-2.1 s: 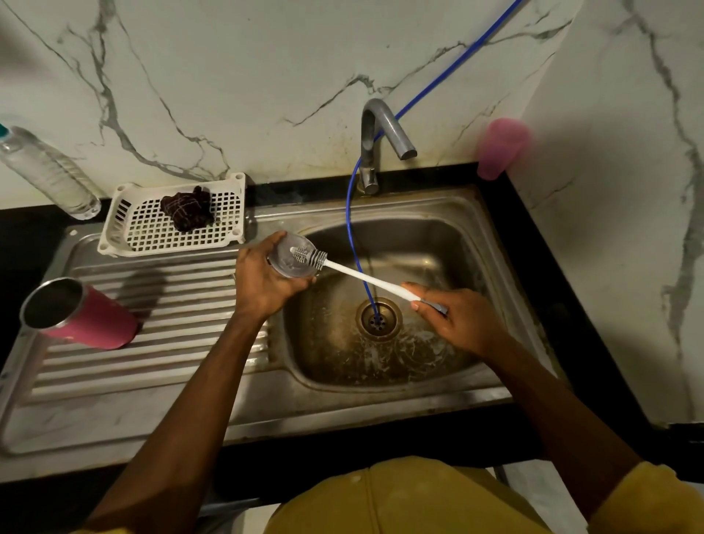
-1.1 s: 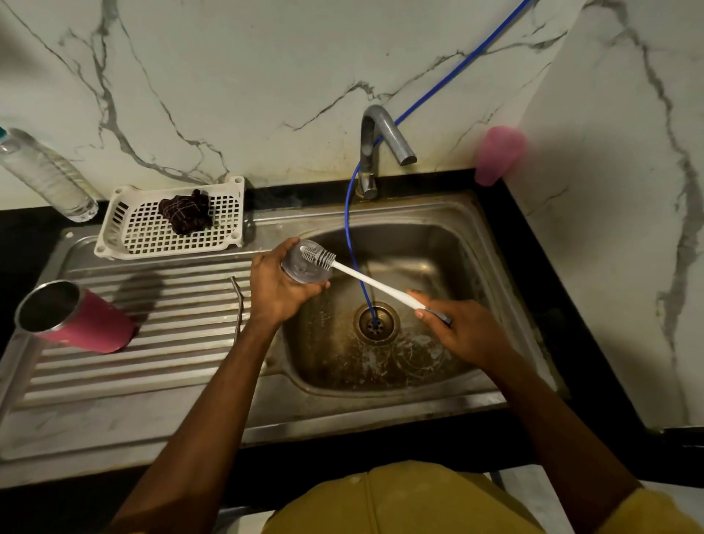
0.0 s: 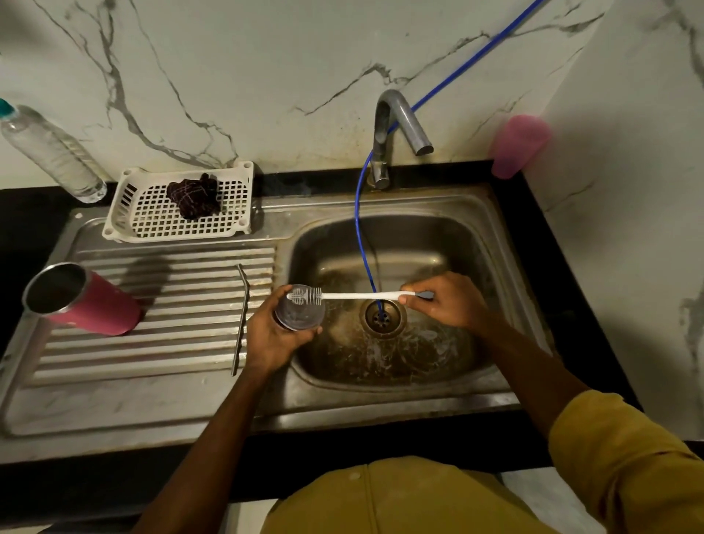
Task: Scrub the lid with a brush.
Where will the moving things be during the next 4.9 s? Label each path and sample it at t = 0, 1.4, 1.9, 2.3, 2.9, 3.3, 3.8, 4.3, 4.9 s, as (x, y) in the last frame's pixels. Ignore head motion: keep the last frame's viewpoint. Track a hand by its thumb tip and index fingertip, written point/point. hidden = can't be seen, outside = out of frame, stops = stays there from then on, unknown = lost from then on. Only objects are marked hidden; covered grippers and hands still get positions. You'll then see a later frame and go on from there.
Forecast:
clear round plastic lid: (299, 308) (308, 288) (306, 277) (307, 272) (305, 265) (304, 265) (308, 277) (302, 278) (288, 268)
white bottle brush with grey handle: (374, 295) (395, 289) (377, 293) (372, 298) (378, 282) (370, 281) (387, 290) (389, 292) (385, 297)
left hand: (324, 336)/(299, 290) (329, 322)/(291, 258) (323, 303)/(295, 247) (327, 305)/(294, 242) (330, 294)/(294, 233) (330, 293)/(295, 241) (329, 306)/(304, 242) (329, 305)/(298, 241) (312, 280)/(297, 261)
right hand: (402, 295)/(399, 289) (431, 300)/(427, 284) (416, 312)/(414, 295) (416, 322)/(411, 308) (417, 306)/(408, 310) (408, 303)/(405, 297) (434, 305)/(431, 295) (435, 309)/(436, 300) (426, 308)/(427, 326)

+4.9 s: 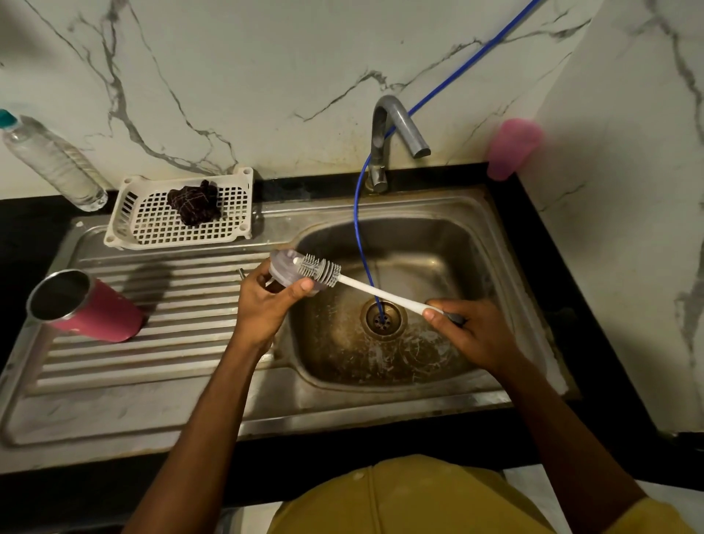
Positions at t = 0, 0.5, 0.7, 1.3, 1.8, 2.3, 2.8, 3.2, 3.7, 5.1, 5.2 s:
clear round plastic lid: (292, 270) (291, 273) (296, 272) (287, 271) (289, 270) (279, 266) (277, 265) (271, 265) (280, 270) (294, 259) (293, 259)
white bottle brush with grey handle: (387, 296) (386, 305) (384, 306) (368, 312) (385, 310) (390, 296) (371, 304) (365, 296) (369, 291) (389, 268) (386, 272)
left hand: (315, 281)/(300, 263) (302, 282)/(290, 258) (290, 263)/(281, 250) (270, 261)/(268, 248) (278, 256)/(274, 246) (262, 257)/(262, 248) (259, 257)/(258, 249) (253, 254)/(253, 247) (265, 258)/(265, 247) (283, 252)/(273, 235) (283, 254)/(272, 234)
right hand: (428, 306)/(429, 324) (419, 315)/(416, 328) (418, 317)/(412, 326) (408, 322)/(405, 316) (426, 317)/(420, 312) (430, 312)/(426, 303) (413, 319)/(408, 312) (405, 314)/(402, 313) (402, 308)/(404, 327) (419, 292)/(418, 318) (419, 298)/(420, 324)

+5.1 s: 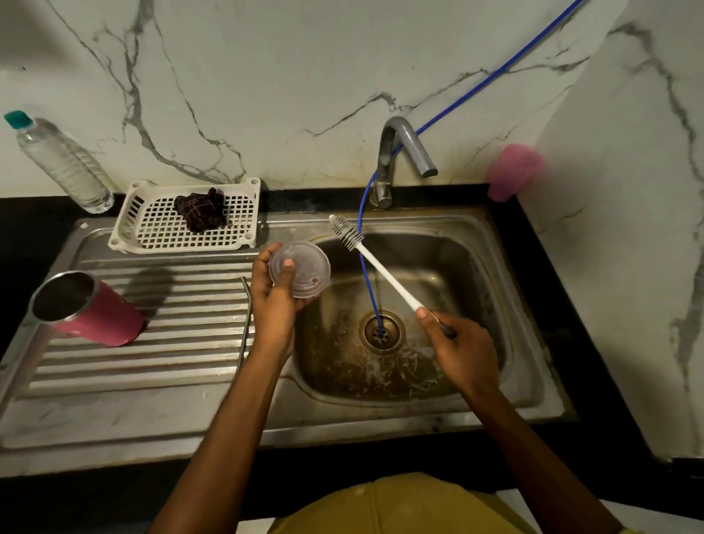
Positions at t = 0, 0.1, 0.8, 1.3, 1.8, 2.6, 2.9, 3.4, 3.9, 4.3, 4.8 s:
clear round plastic lid: (300, 270) (299, 270) (306, 267) (304, 264) (289, 266) (302, 270) (300, 272) (314, 272) (307, 267) (300, 263) (313, 267)
white bottle brush with grey handle: (394, 283) (391, 286) (376, 301) (383, 298) (379, 311) (380, 297) (373, 313) (384, 297) (386, 297) (390, 308) (399, 301)
left hand: (290, 263)/(281, 245) (290, 265)/(280, 244) (300, 271)/(292, 245) (296, 269)/(288, 241) (284, 273)/(275, 248) (295, 275)/(288, 247) (294, 276)/(288, 250) (305, 272)/(301, 246) (297, 271)/(294, 246) (293, 266)/(289, 242) (303, 271)/(297, 242)
right hand: (422, 308)/(421, 333) (422, 313)/(422, 339) (413, 323)/(416, 318) (423, 318)/(422, 314) (419, 330)/(424, 331) (414, 325)/(425, 325) (413, 335)/(420, 333) (415, 326)/(427, 323) (419, 323)/(438, 325) (430, 333)/(433, 331) (434, 326)/(434, 334)

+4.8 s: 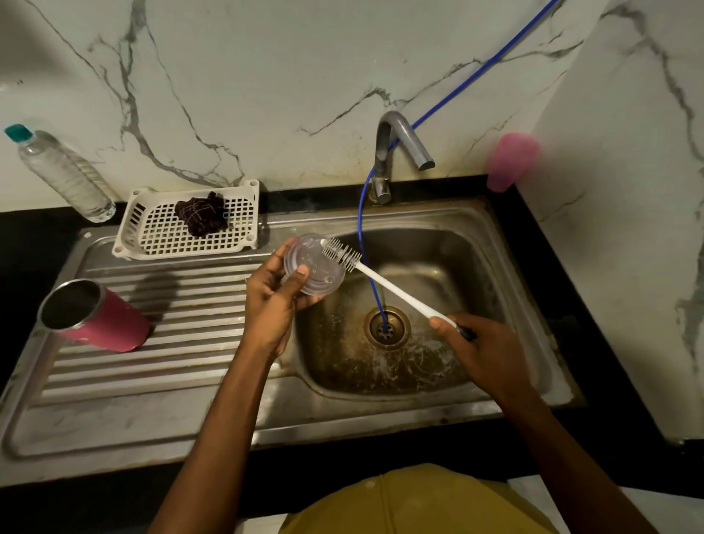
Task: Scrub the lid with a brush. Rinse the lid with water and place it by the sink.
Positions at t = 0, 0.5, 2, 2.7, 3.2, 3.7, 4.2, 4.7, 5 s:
clear round plastic lid: (315, 264) (328, 267) (392, 234) (418, 225) (403, 228) (389, 230) (343, 292) (223, 343) (179, 331)
white bottle brush with grey handle: (401, 294) (408, 280) (521, 174) (540, 97) (540, 109) (543, 106) (543, 117) stops
left hand: (305, 269)/(297, 241) (319, 272)/(309, 242) (388, 236)/(380, 211) (415, 224)/(406, 200) unknown
right hand: (438, 318)/(438, 326) (444, 303)/(444, 323) (541, 152)/(538, 153) (556, 55)/(567, 64) (541, 90)/(551, 99) (546, 103)/(556, 111) (352, 336)/(334, 259) (222, 369)/(197, 322) (169, 361)/(156, 316)

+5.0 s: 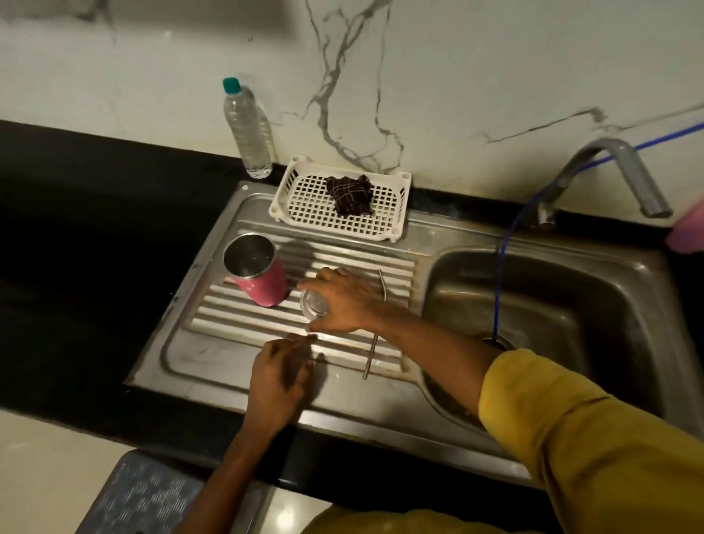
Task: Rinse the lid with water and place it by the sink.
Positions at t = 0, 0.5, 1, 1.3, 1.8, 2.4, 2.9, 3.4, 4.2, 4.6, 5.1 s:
clear round plastic lid: (316, 304) (313, 304) (319, 304) (319, 304) (325, 304) (407, 302) (581, 284) (589, 263) (580, 262) (572, 277) (578, 268)
chrome faucet handle: (542, 215) (542, 215) (542, 215) (542, 215) (542, 215) (542, 215) (548, 214) (557, 213) (575, 209) stops
left hand: (308, 363)/(307, 344) (315, 375)/(314, 354) (313, 379)/(311, 355) (315, 380)/(311, 357) (346, 324)/(333, 277) (423, 296)/(416, 278) (622, 288)/(585, 264) (618, 279)/(600, 245) (589, 237)/(596, 243) (566, 249)/(578, 264) (547, 270)/(552, 270)
right hand: (306, 330)/(300, 283) (295, 327)/(301, 276) (370, 306)/(371, 296) (379, 309)/(391, 312) (389, 313)/(393, 317) (536, 288)/(539, 275) (563, 210)/(552, 219) (564, 213)/(564, 226) (591, 278)/(601, 239) (592, 272)/(588, 254) (597, 265)/(598, 249)

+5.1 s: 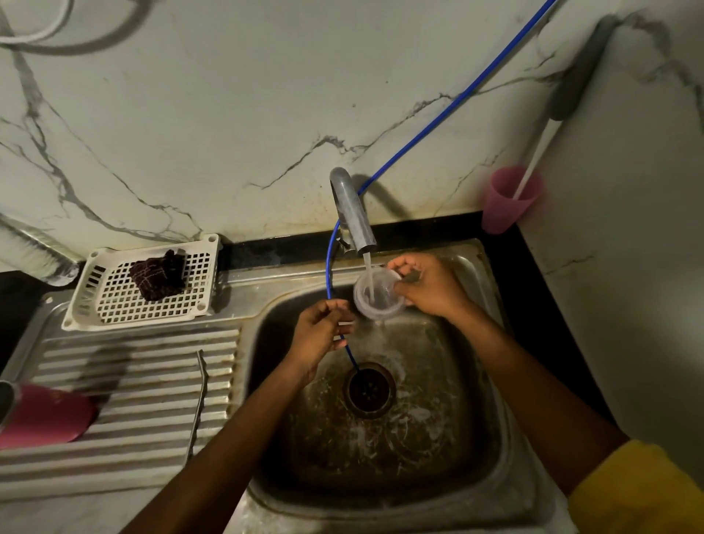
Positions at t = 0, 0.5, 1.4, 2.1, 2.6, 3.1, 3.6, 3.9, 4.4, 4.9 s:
clear round plastic lid: (380, 293) (383, 295) (377, 299) (385, 303) (390, 305) (372, 304) (372, 291) (367, 296) (370, 363) (355, 355)
left hand: (344, 308)/(351, 305) (349, 308)/(355, 303) (380, 315)/(371, 287) (363, 297)/(372, 291) (385, 317)/(382, 296) (369, 330)/(373, 307) (371, 314)/(371, 293) (362, 310)/(353, 293) (353, 372)/(362, 369) (304, 413)/(306, 402)
right hand: (392, 287)/(385, 272) (395, 290)/(387, 275) (390, 275)/(382, 278) (402, 295)/(384, 282) (397, 315)/(390, 282) (357, 257)/(357, 250) (343, 255)/(340, 248) (355, 256)/(350, 250) (360, 383)/(359, 339) (339, 396)/(349, 321)

